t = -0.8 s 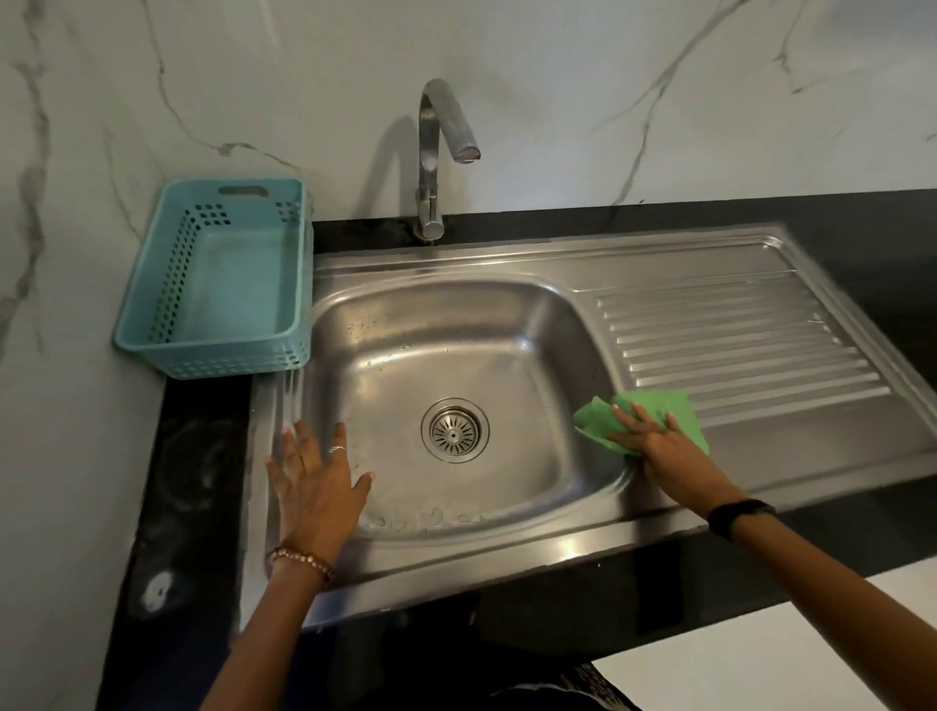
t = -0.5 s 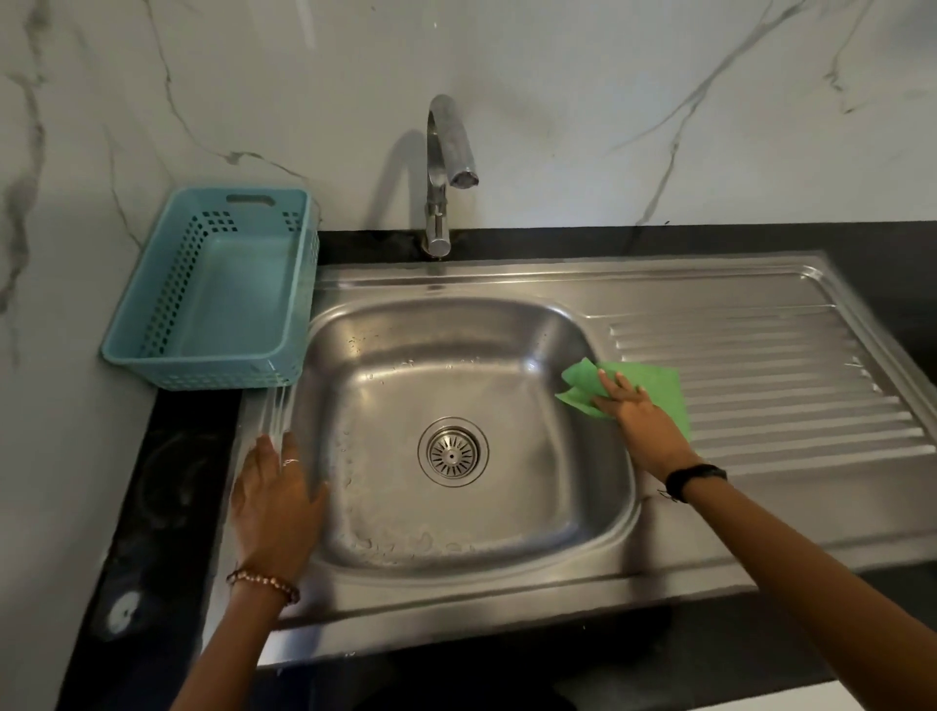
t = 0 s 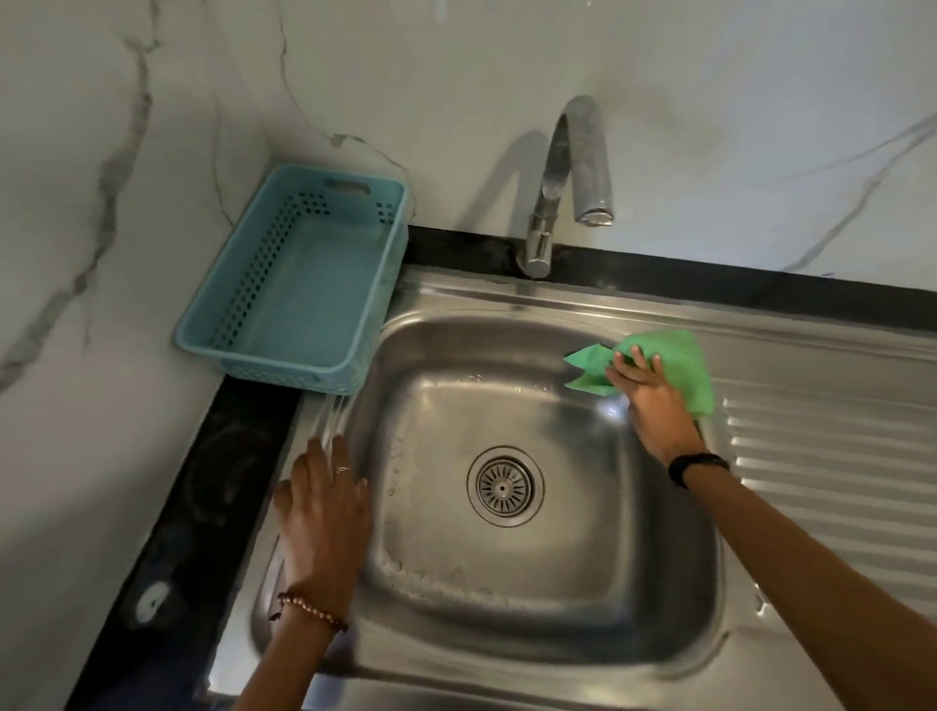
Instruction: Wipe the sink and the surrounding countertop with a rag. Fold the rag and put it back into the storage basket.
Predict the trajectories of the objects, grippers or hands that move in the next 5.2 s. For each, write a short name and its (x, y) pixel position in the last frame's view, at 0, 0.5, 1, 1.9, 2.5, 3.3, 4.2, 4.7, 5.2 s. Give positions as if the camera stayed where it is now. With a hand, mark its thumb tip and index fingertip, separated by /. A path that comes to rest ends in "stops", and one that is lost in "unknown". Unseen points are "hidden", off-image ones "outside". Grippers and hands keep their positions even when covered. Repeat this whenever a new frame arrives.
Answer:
green cleaning rag: (647, 369) (495, 329) (382, 413) (441, 470) (513, 418) (470, 473) (521, 482) (468, 475) (304, 256)
left hand: (355, 504)/(333, 463) (345, 493)/(327, 459) (350, 482)/(331, 458) (351, 367)/(329, 400) (416, 384)/(454, 416) (397, 403)/(458, 419) (427, 425)/(464, 433) (379, 451)/(389, 450) (255, 313)/(238, 297)
right hand: (647, 393)/(609, 354) (481, 341)/(481, 295) (374, 373)/(365, 364) (449, 414)/(437, 418) (575, 391)/(519, 393) (548, 470)/(545, 400) (609, 439)/(560, 453) (536, 482)/(519, 451) (362, 175)/(322, 122)

